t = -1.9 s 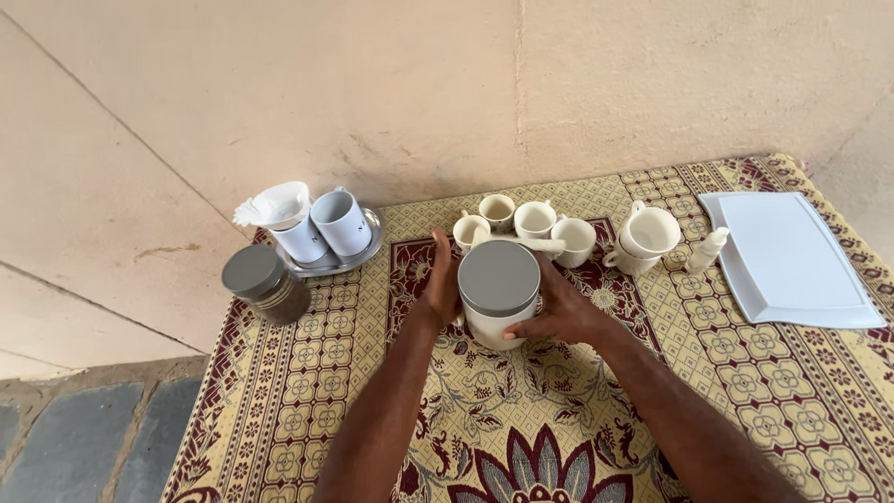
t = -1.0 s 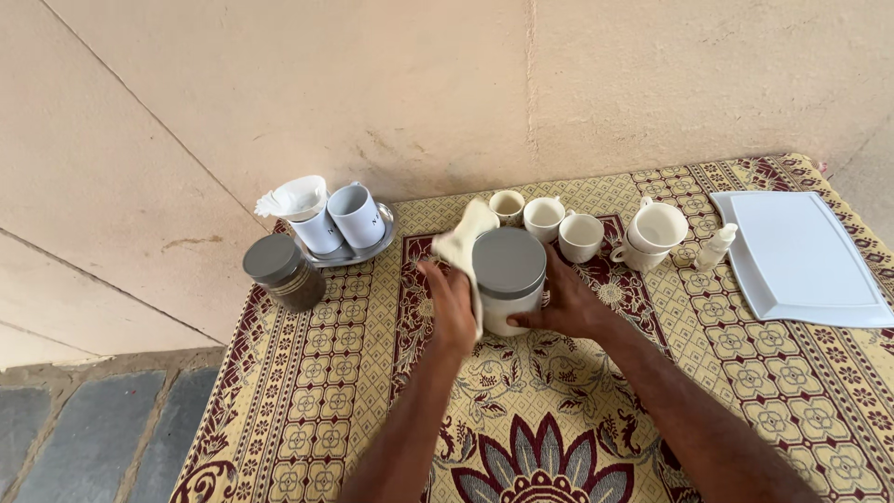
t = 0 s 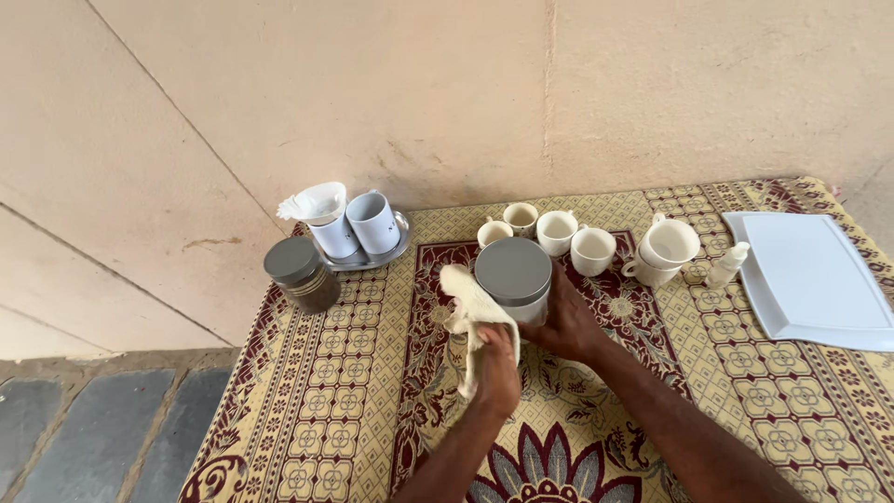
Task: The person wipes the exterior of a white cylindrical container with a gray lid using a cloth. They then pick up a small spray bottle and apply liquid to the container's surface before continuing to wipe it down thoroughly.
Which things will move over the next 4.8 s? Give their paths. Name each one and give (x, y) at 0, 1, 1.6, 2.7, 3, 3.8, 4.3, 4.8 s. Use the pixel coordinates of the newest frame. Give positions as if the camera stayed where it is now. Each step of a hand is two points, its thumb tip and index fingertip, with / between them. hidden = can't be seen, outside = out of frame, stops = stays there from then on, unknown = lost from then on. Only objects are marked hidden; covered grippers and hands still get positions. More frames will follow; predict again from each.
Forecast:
cream wiping cloth: (475, 314) (469, 277) (463, 339) (615, 288) (551, 287) (540, 303) (513, 230) (537, 298)
left hand: (504, 335)/(504, 334) (436, 264)/(486, 273) (399, 358)/(461, 324) (502, 268)/(486, 244) (499, 248)/(477, 224) (500, 251)/(488, 231) (514, 248)/(505, 221) (535, 254)/(513, 238)
right hand: (507, 330)/(539, 250) (506, 333)/(531, 254) (495, 344)/(535, 253) (620, 308)/(608, 305) (541, 309)/(529, 292) (558, 324)/(540, 329) (538, 237)/(506, 241) (535, 327)/(524, 329)

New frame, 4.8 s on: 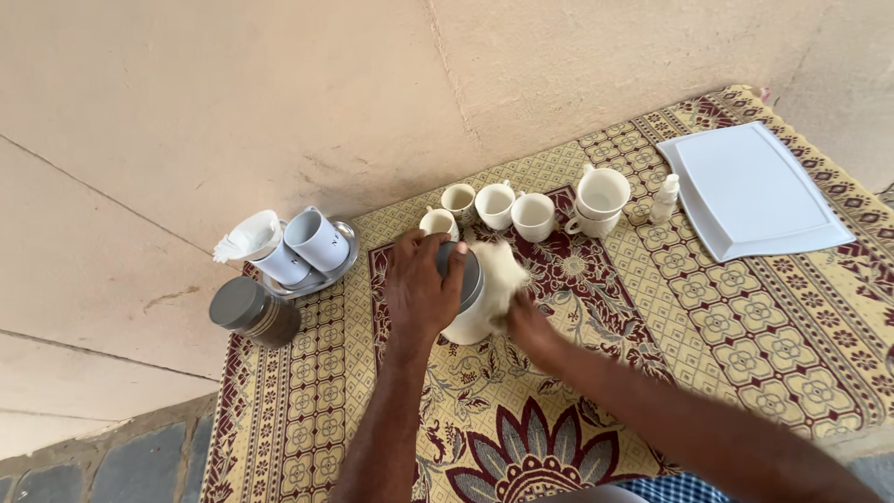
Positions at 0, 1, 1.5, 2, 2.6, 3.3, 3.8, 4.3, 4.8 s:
white cylindrical container with gray lid: (457, 291) (460, 298) (441, 296) (445, 301) (431, 299) (437, 294) (432, 296) (432, 300) (447, 287)
cream wiping cloth: (499, 279) (465, 256) (459, 320) (449, 260) (460, 315) (442, 237) (471, 293) (519, 318) (442, 246)
left hand: (464, 247)/(443, 234) (430, 256)/(423, 246) (428, 265)/(414, 252) (420, 265)/(416, 253) (409, 268)/(393, 254) (412, 270)/(404, 260) (403, 269)/(400, 260) (429, 317)/(377, 284) (483, 318)/(426, 263)
right hand: (502, 310)/(495, 313) (482, 259)/(464, 265) (476, 349)/(468, 302) (445, 242)/(417, 248) (477, 337)/(477, 294) (461, 236)/(438, 244) (479, 293)/(475, 281) (520, 311)/(516, 285) (476, 281)/(447, 261)

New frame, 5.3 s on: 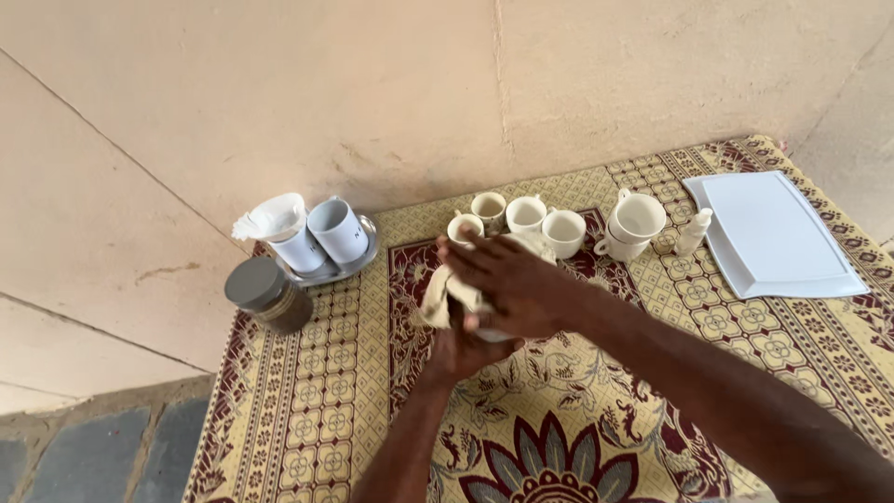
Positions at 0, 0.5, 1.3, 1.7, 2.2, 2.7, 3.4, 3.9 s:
white cylindrical container with gray lid: (483, 296) (492, 298) (490, 307) (484, 306) (485, 306) (490, 295) (499, 295) (507, 304)
cream wiping cloth: (458, 286) (483, 314) (467, 257) (526, 316) (532, 315) (495, 225) (540, 285) (511, 227)
left hand: (523, 342)/(484, 272) (502, 340)/(481, 286) (514, 345)/(463, 274) (508, 347)/(447, 267) (506, 324)/(442, 257) (504, 253)/(487, 245) (504, 265)/(486, 237) (511, 252)/(484, 224)
right hand: (467, 327)/(447, 252) (514, 417)/(487, 326) (490, 257)/(466, 248) (536, 297)/(521, 294) (539, 348)/(531, 316) (519, 259)/(494, 247) (549, 303)/(534, 280) (541, 261)/(505, 236)

